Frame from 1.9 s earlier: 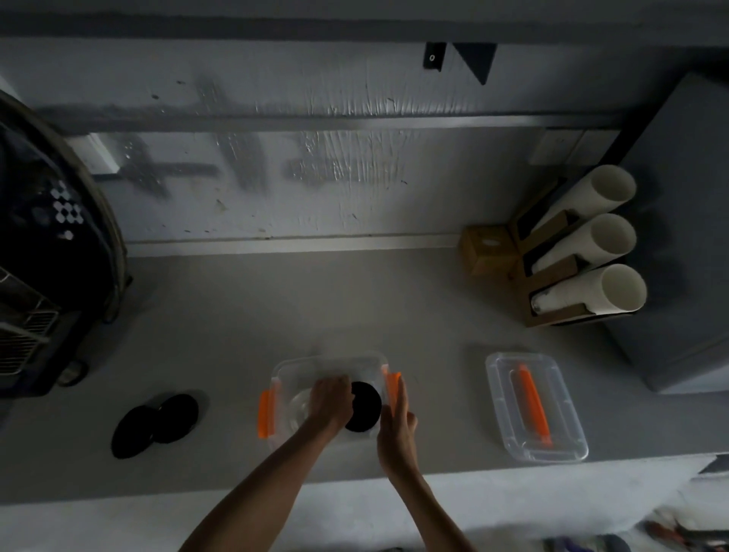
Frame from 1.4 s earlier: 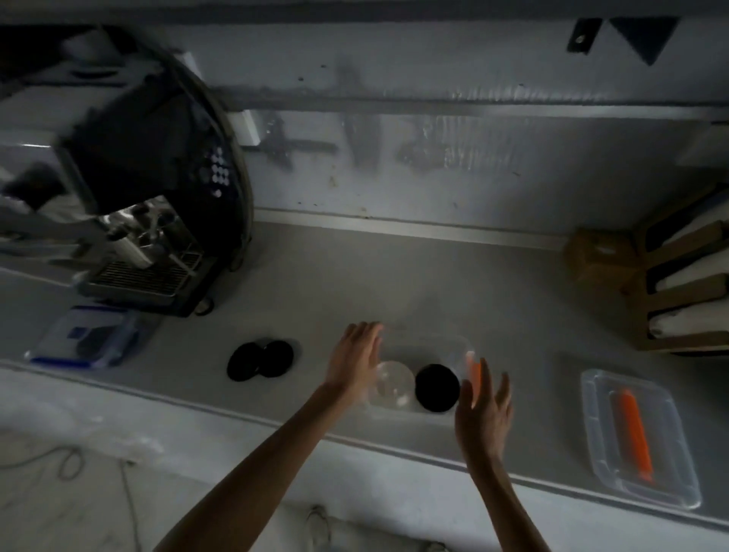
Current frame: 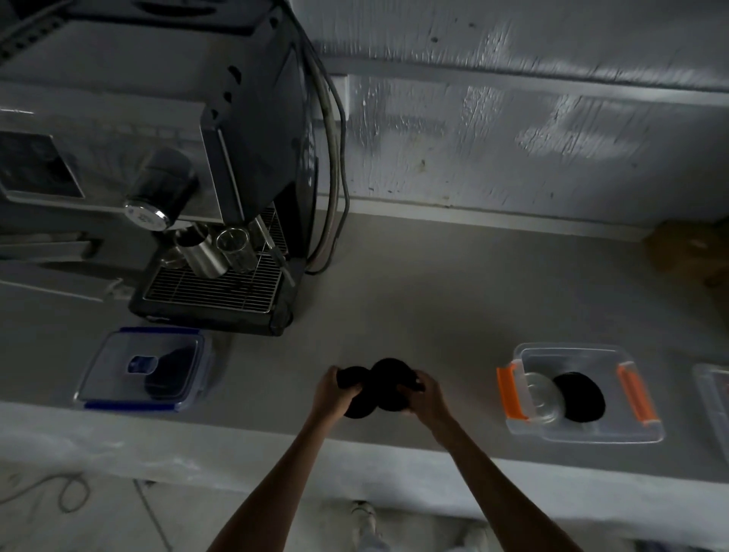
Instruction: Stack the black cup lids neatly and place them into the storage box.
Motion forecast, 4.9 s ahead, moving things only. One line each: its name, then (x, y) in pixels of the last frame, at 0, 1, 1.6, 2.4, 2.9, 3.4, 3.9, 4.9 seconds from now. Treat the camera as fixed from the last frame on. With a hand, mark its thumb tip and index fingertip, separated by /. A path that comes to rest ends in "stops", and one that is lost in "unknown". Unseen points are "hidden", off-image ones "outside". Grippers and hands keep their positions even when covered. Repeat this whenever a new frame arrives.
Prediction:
clear storage box with orange latches: (581, 394) (581, 394) (581, 394) (581, 394) (581, 394) (581, 394) (573, 389) (610, 389)
black cup lid: (357, 392) (420, 387) (419, 410) hidden hidden hidden hidden hidden
black cup lid: (392, 384) (422, 381) (421, 403) (592, 385) (598, 397) (602, 398) (600, 402) (593, 395)
left hand: (360, 385)/(346, 382) (409, 382)/(411, 382) (410, 402)/(408, 392) (574, 393)/(566, 381) (587, 379)/(572, 368) (588, 379)/(583, 378) (587, 382)/(575, 366) (579, 382)/(527, 357)
right hand: (398, 387)/(405, 378) (441, 390)/(437, 377) (432, 411)/(429, 402) (662, 421)/(642, 406) outside/(726, 498) (653, 437)/(656, 410) (644, 434)/(655, 410) (727, 424)/(688, 381)

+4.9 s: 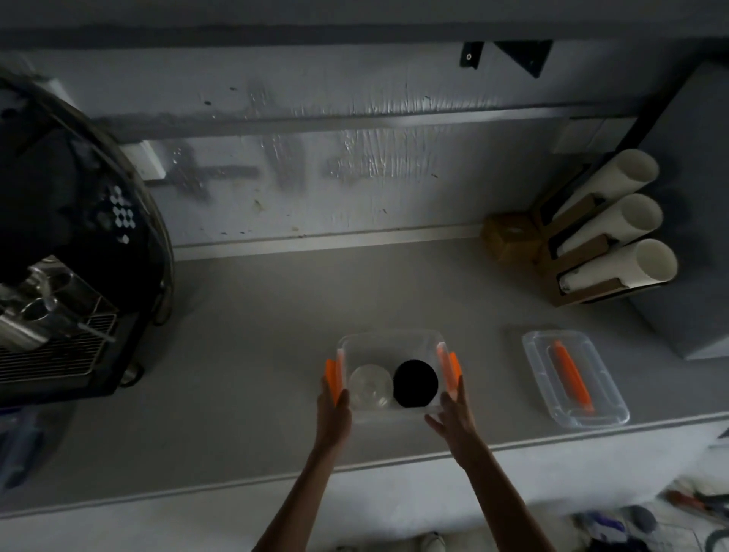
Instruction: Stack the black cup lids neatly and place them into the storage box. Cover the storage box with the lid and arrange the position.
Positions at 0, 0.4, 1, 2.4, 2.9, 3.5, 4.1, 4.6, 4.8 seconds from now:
clear box lid with orange handle: (574, 378) (574, 378) (564, 379) (411, 351) (391, 370) stops
left hand: (359, 375)/(334, 362) (350, 382)/(335, 373) (557, 336)/(555, 332) (361, 337)/(346, 320) (337, 379)/(332, 355) (345, 368)/(340, 352) (344, 376)/(337, 358) (353, 370)/(344, 367) (351, 369)/(340, 370)
right hand: (439, 383)/(452, 352) (430, 388)/(457, 359) (595, 409)/(600, 430) (474, 346)/(478, 327) (452, 369)/(450, 350) (447, 356)/(441, 360) (438, 368)/(446, 351) (444, 358)/(451, 352) (440, 360)/(457, 353)

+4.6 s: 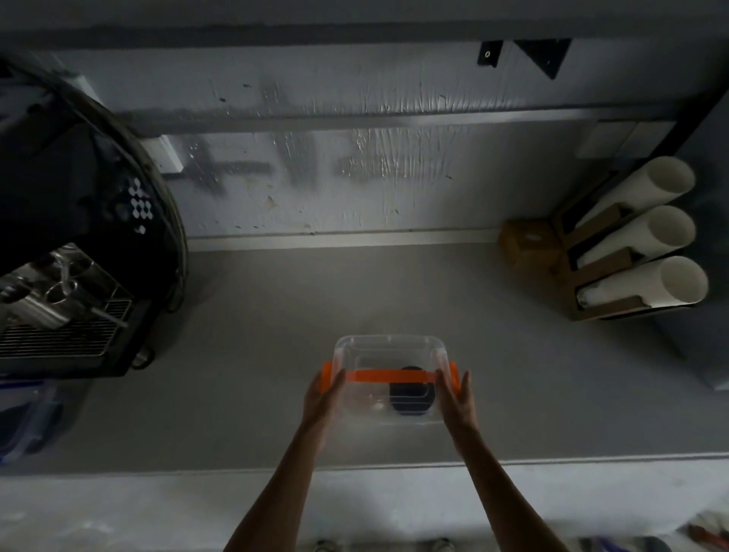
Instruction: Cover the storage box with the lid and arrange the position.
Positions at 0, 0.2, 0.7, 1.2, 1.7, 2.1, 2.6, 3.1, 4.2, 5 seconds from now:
clear storage box with orange latches: (391, 387) (390, 388) (388, 388) (388, 388) (391, 388) (392, 388) (392, 390) (389, 389) (379, 343) (375, 255)
clear box lid with orange handle: (391, 376) (390, 376) (386, 376) (392, 378) (390, 377) (391, 378) (391, 379) (389, 378) (379, 330) (374, 242)
left hand: (348, 372)/(341, 368) (346, 371)/(336, 371) (390, 377)/(373, 346) (384, 377)/(365, 334) (342, 387)/(341, 392) (341, 384)/(333, 365) (341, 386)/(331, 358) (341, 383)/(330, 359) (347, 339)/(339, 336) (344, 255)/(342, 249)
right hand: (440, 367)/(451, 362) (436, 369)/(457, 363) (401, 367)/(419, 334) (424, 352)/(440, 326) (426, 388)/(435, 371) (429, 389)/(431, 379) (433, 384)/(436, 379) (442, 386)/(447, 371) (422, 336)/(423, 327) (407, 248)/(403, 251)

